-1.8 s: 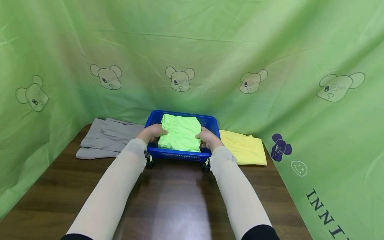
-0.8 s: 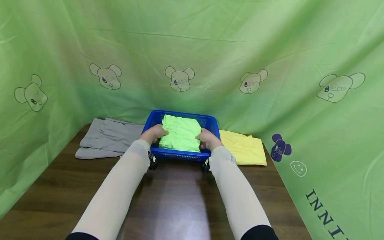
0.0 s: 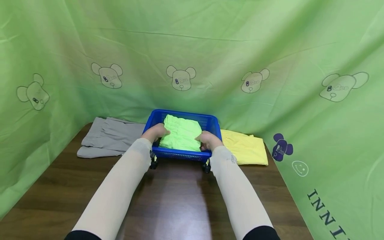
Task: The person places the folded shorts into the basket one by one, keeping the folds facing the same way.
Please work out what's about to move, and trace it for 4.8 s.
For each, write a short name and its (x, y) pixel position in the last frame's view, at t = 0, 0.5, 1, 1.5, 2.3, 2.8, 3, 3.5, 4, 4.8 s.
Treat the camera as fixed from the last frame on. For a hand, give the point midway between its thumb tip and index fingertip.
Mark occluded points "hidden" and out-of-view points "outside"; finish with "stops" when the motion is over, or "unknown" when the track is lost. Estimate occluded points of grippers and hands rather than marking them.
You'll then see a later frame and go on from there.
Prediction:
left hand: (170, 128) (170, 132) (166, 133) (165, 133) (165, 130) (164, 133) (165, 132) (165, 134) (174, 132) (182, 141)
right hand: (203, 136) (201, 139) (202, 138) (201, 140) (202, 141) (205, 139) (206, 139) (205, 139) (201, 141) (203, 144)

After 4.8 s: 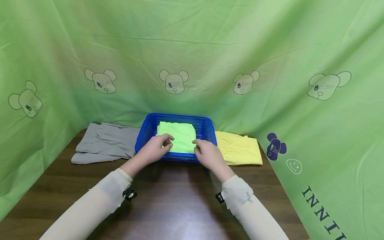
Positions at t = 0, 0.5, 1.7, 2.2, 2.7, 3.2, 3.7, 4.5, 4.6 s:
left hand: (177, 143) (184, 150) (211, 173) (221, 178) (230, 178) (235, 174) (233, 166) (230, 161) (230, 161)
right hand: (198, 146) (203, 148) (227, 150) (237, 150) (243, 150) (246, 150) (247, 151) stops

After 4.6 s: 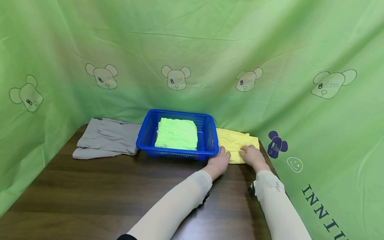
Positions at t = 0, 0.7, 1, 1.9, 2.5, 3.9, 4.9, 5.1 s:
folded yellow shorts: (236, 145) (237, 149) (237, 151) (237, 156) (237, 160) (236, 167) (233, 173) (232, 174)
left hand: (231, 159) (233, 161) (234, 166) (238, 173) (240, 180) (246, 193) (243, 201) (241, 202)
right hand: (245, 150) (246, 152) (247, 155) (249, 159) (249, 163) (251, 171) (249, 177) (247, 178)

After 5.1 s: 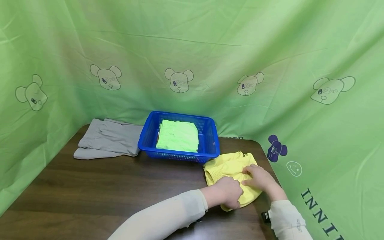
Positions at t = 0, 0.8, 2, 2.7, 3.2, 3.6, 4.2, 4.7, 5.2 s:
folded yellow shorts: (233, 176) (226, 181) (218, 185) (211, 187) (207, 187) (202, 187) (196, 186) (191, 186) (186, 185)
left hand: (242, 204) (229, 207) (210, 207) (199, 207) (193, 207) (186, 206) (177, 205) (172, 204) (168, 203)
right hand: (247, 181) (241, 185) (236, 189) (230, 193) (225, 196) (219, 197) (211, 197) (207, 197) (202, 197)

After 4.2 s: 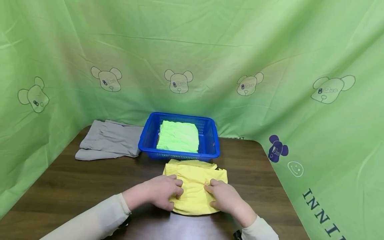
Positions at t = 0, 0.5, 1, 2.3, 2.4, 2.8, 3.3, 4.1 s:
folded yellow shorts: (196, 187) (191, 186) (186, 186) (183, 186) stops
left hand: (177, 205) (172, 204) (168, 203) (166, 204) (166, 204) (167, 204) (167, 203) (167, 194)
right hand: (211, 198) (207, 198) (202, 197) (199, 196) (199, 196) (200, 196) (200, 196) (202, 189)

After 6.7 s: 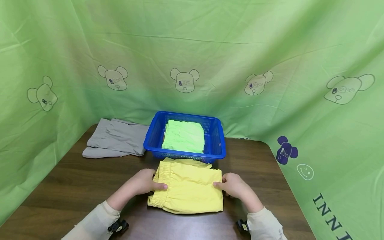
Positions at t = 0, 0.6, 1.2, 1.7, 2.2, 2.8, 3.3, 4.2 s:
right hand: (223, 189) (219, 188) (217, 188) (217, 186) (217, 185) stops

